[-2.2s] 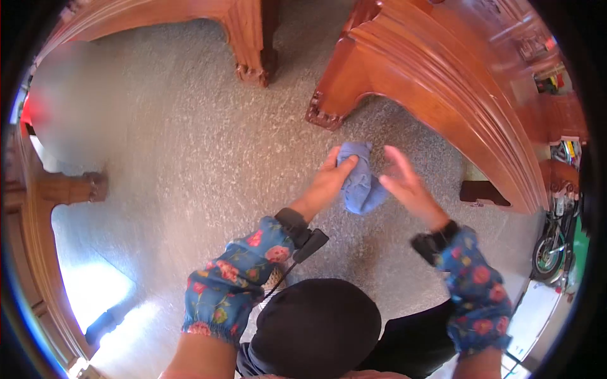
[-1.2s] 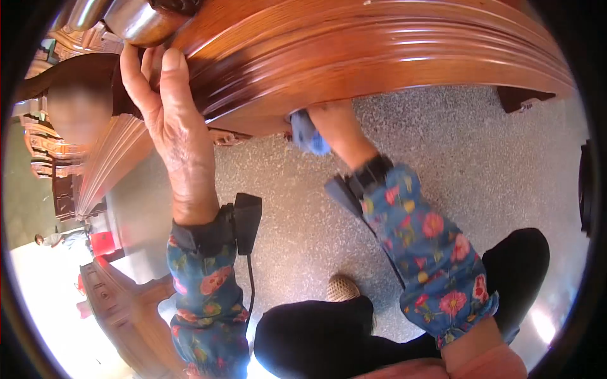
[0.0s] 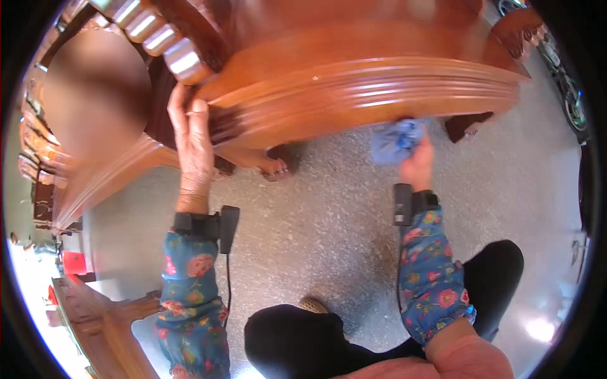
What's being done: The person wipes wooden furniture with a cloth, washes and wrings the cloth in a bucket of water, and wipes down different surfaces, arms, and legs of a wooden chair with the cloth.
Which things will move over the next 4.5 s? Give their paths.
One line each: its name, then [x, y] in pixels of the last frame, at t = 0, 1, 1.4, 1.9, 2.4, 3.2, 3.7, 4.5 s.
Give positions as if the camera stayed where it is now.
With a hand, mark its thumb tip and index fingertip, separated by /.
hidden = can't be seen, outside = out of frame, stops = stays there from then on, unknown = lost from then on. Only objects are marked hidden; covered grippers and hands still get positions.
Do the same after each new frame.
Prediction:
blue cloth: [395, 141] [281, 123] [421, 92] [319, 106] [287, 107] [314, 103] [225, 151] [284, 85]
left hand: [195, 99]/[182, 84] [180, 100]/[192, 81] [184, 102]/[187, 80] [181, 107]/[187, 86] [187, 107]/[192, 84] [185, 204]/[200, 190] [192, 167]/[201, 161] [185, 112]/[202, 104]
right hand: [421, 127]/[409, 123] [229, 143]/[231, 118] [438, 81]/[440, 79] [321, 103]/[332, 85] [278, 103]/[289, 87] [307, 129]/[297, 98] [225, 179]/[212, 156] outside

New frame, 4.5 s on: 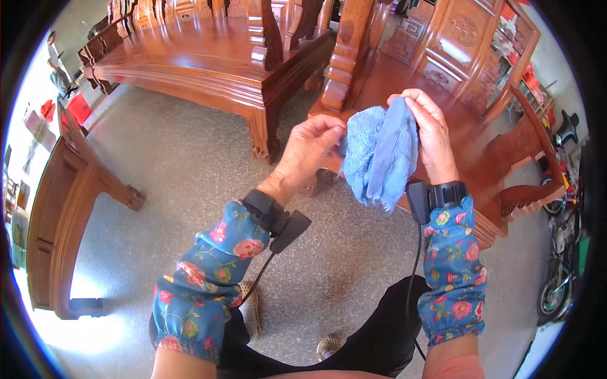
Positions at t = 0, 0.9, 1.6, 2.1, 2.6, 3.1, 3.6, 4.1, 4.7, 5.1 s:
blue cloth: [381, 153] [425, 157] [380, 196] [333, 187] [325, 146] [325, 143] [330, 143] [330, 142] [326, 162] [332, 131]
left hand: [341, 128]/[346, 130] [376, 129]/[382, 135] [404, 155]/[413, 171] [306, 206]/[308, 203] [303, 107]/[307, 108] [310, 97]/[308, 97] [312, 101]/[308, 103] [313, 101]/[308, 104] [300, 153]/[295, 143] [317, 83]/[313, 80]
right hand: [406, 98]/[398, 98] [479, 90]/[471, 83] [442, 180]/[438, 164] [372, 159]/[374, 165] [358, 128]/[361, 126] [351, 118]/[359, 120] [366, 122]/[372, 125] [364, 121]/[371, 126] [360, 151]/[369, 151] [378, 104]/[386, 107]

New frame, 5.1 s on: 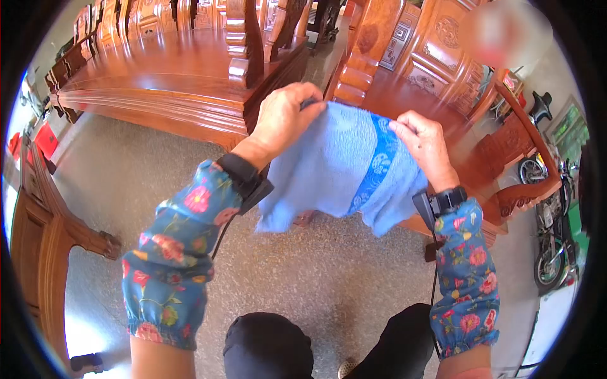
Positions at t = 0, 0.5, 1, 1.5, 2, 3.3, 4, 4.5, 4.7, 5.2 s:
blue cloth: [341, 163] [343, 155] [343, 159] [347, 151] [343, 145] [365, 122] [348, 134] [356, 113] [354, 125] [359, 172]
left hand: [321, 105]/[315, 100] [317, 95]/[311, 93] [317, 107]/[309, 105] [327, 82]/[318, 79] [315, 76]/[305, 74] [337, 48]/[325, 48] [322, 66]/[311, 70] [334, 41]/[319, 42] [328, 71]/[315, 73] [323, 145]/[310, 144]
right hand: [392, 127]/[400, 128] [382, 115]/[388, 120] [380, 121]/[388, 126] [395, 104]/[403, 111] [373, 96]/[382, 100] [418, 83]/[423, 94] [386, 81]/[396, 88] [400, 69]/[405, 77] [382, 90]/[387, 94] [396, 149]/[401, 151]

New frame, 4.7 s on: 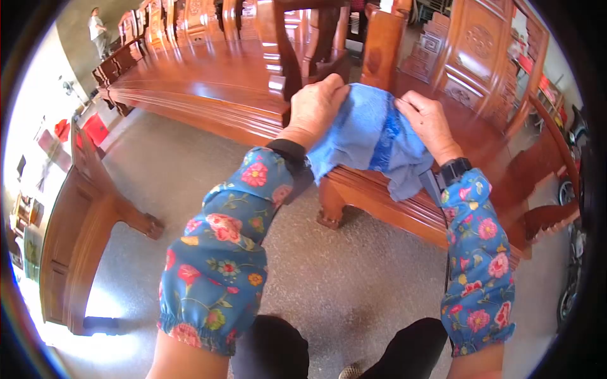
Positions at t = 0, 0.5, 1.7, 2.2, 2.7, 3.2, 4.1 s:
blue cloth: [372, 137] [376, 180] [386, 188] [371, 189] [353, 178] [478, 235] [499, 242]
left hand: [348, 89]/[338, 90] [344, 154]/[334, 153] [324, 156]/[318, 141] [336, 159]/[336, 145] [328, 152]/[336, 149] [351, 163]/[344, 148] [438, 184]/[437, 163]
right hand: [398, 105]/[404, 108] [413, 161]/[420, 163] [379, 152]/[381, 143] [368, 158]/[372, 150] [360, 173]/[359, 163] [482, 214]/[482, 216] [512, 225]/[517, 221]

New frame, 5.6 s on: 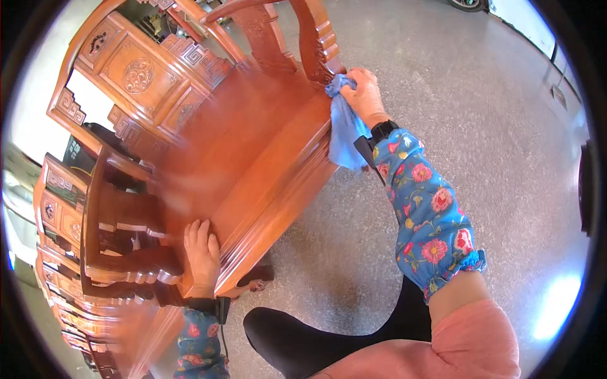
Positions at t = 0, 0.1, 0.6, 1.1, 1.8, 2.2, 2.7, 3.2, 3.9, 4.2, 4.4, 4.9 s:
blue cloth: [346, 123] [353, 113] [355, 107] [327, 109] [335, 130] [306, 172] [312, 177] [283, 223] [332, 166] [251, 250] [221, 273] [234, 288]
right hand: [344, 84]/[347, 75] [358, 75]/[362, 71] [343, 95]/[346, 84] [308, 123]/[315, 110] [319, 121]/[327, 109] [299, 169]/[308, 153] [309, 166]/[312, 161] [290, 190]/[293, 185] [329, 138]/[335, 130] [248, 238]/[252, 232] [220, 272]/[221, 268] [223, 274]/[226, 272]

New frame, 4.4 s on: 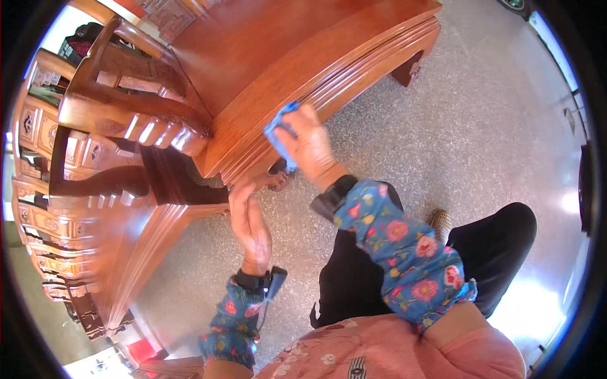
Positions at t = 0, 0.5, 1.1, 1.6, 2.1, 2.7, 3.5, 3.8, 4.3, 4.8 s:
blue cloth: [281, 133] [297, 155] [279, 159] [308, 134] [389, 85] [414, 72] [254, 138] [233, 159] [290, 113] [310, 100]
left hand: [251, 198]/[254, 186] [279, 168]/[285, 159] [287, 171]/[283, 163] [313, 149]/[310, 134] [395, 87]/[392, 88] [409, 76]/[405, 72] [301, 132]/[307, 116] [283, 148]/[294, 132] [331, 113]/[339, 101] [345, 110]/[353, 97]
right hand: [279, 132]/[284, 124] [296, 124]/[301, 122] [265, 139]/[271, 137] [302, 114]/[306, 116] [389, 53]/[391, 54] [417, 41]/[420, 35] [262, 142]/[254, 140] [251, 161]/[244, 161] [304, 115]/[291, 113] [319, 104]/[306, 98]

